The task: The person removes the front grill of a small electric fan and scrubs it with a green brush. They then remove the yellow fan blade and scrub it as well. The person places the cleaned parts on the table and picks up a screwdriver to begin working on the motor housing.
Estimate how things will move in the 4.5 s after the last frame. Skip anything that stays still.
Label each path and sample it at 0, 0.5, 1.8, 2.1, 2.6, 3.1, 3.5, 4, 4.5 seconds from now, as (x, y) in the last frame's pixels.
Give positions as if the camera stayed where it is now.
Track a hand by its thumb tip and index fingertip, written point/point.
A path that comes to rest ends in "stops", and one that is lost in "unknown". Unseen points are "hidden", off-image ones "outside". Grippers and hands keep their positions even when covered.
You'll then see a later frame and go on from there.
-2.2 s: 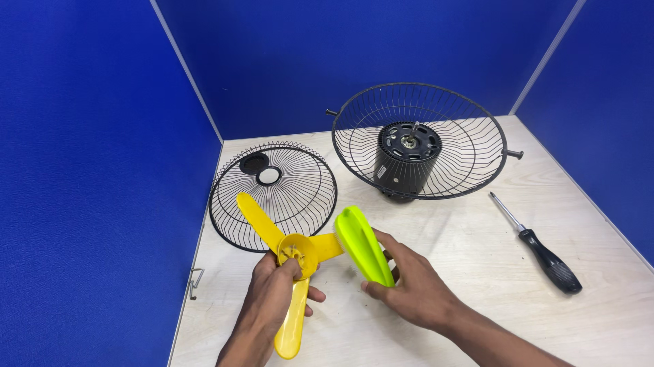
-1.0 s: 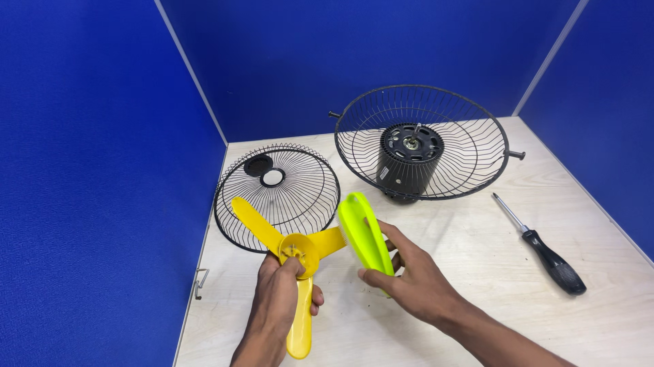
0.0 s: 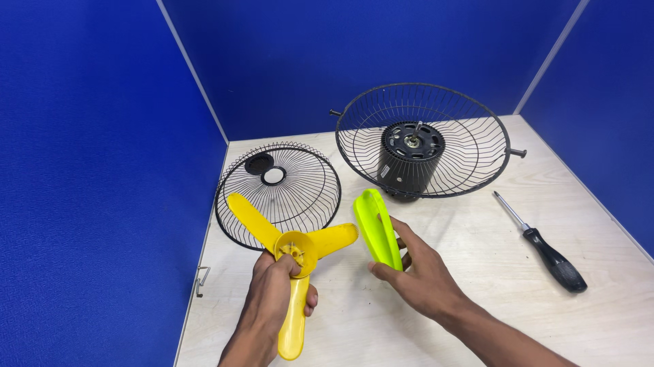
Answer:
yellow three-blade fan propeller: (295, 253) (295, 253) (304, 243) (307, 239) (301, 207) (298, 198) (297, 182) (278, 160) (269, 163)
green scrub brush: (378, 231) (372, 237) (341, 238) (348, 242) (346, 253) (340, 248) (346, 249) (385, 243) (408, 229)
left hand: (295, 262)/(298, 259) (296, 264)/(296, 260) (289, 209)/(300, 231) (293, 205)/(299, 226) (283, 189)/(291, 182) (279, 186)/(285, 193) (283, 173)/(286, 177) (296, 171)/(265, 150) (276, 182)/(259, 148)
right hand: (366, 267)/(384, 218) (363, 273)/(378, 220) (346, 284)/(340, 221) (352, 277)/(343, 220) (353, 275)/(342, 235) (344, 286)/(334, 224) (351, 294)/(340, 239) (383, 276)/(394, 240) (406, 264)/(420, 238)

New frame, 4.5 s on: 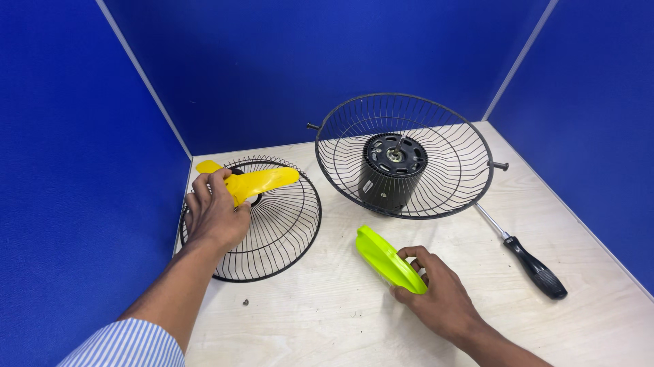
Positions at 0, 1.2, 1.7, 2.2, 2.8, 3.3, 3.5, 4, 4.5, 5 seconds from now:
green scrub brush: (390, 261) (391, 274) stops
black-handled screwdriver: (519, 251) (519, 251) (519, 251) (514, 250) (537, 208) (498, 191) (496, 190) (506, 210) (517, 205) (550, 137)
black fan motor with rear wire grill: (393, 166) (393, 166) (393, 166) (393, 166) (391, 163) (392, 164) (393, 165) (399, 187) (400, 197) (396, 197)
left hand: (246, 208)/(224, 172) (378, 227)/(323, 181) (390, 218)/(325, 181) (384, 231)/(350, 190) (332, 162)/(342, 176) (333, 139)/(348, 157) (338, 151)/(368, 160) (342, 186)/(373, 189) (344, 199)/(383, 205) (327, 188)/(354, 202)
right hand: (389, 289)/(401, 259) (443, 251)/(447, 237) (499, 240)/(517, 221) (505, 268)/(517, 244) (553, 206)/(537, 204) (482, 171)/(481, 184) (482, 168)/(487, 183) (493, 186)/(478, 206) (527, 195)/(499, 201) (561, 141)/(592, 130)

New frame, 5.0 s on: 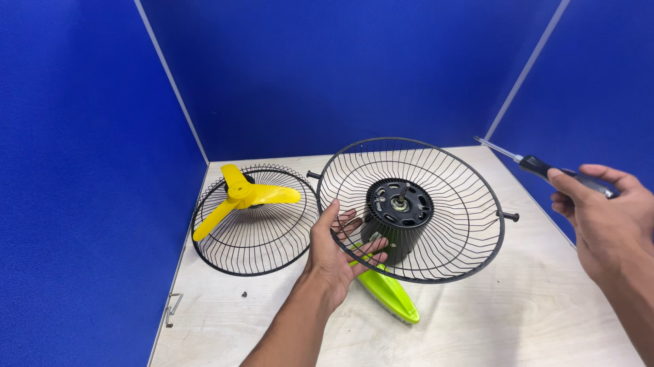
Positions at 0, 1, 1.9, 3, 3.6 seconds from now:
black-handled screwdriver: (547, 170) (433, 140) (422, 137) (406, 130) (408, 136)
left hand: (334, 200)/(358, 214) (338, 197)/(343, 201) (333, 195)/(347, 208) (331, 192)/(357, 207) (327, 192)/(360, 209)
right hand: (556, 176)/(586, 167) (440, 132)/(462, 87) (428, 128)/(446, 71) (415, 111)/(422, 67) (409, 115)/(423, 74)

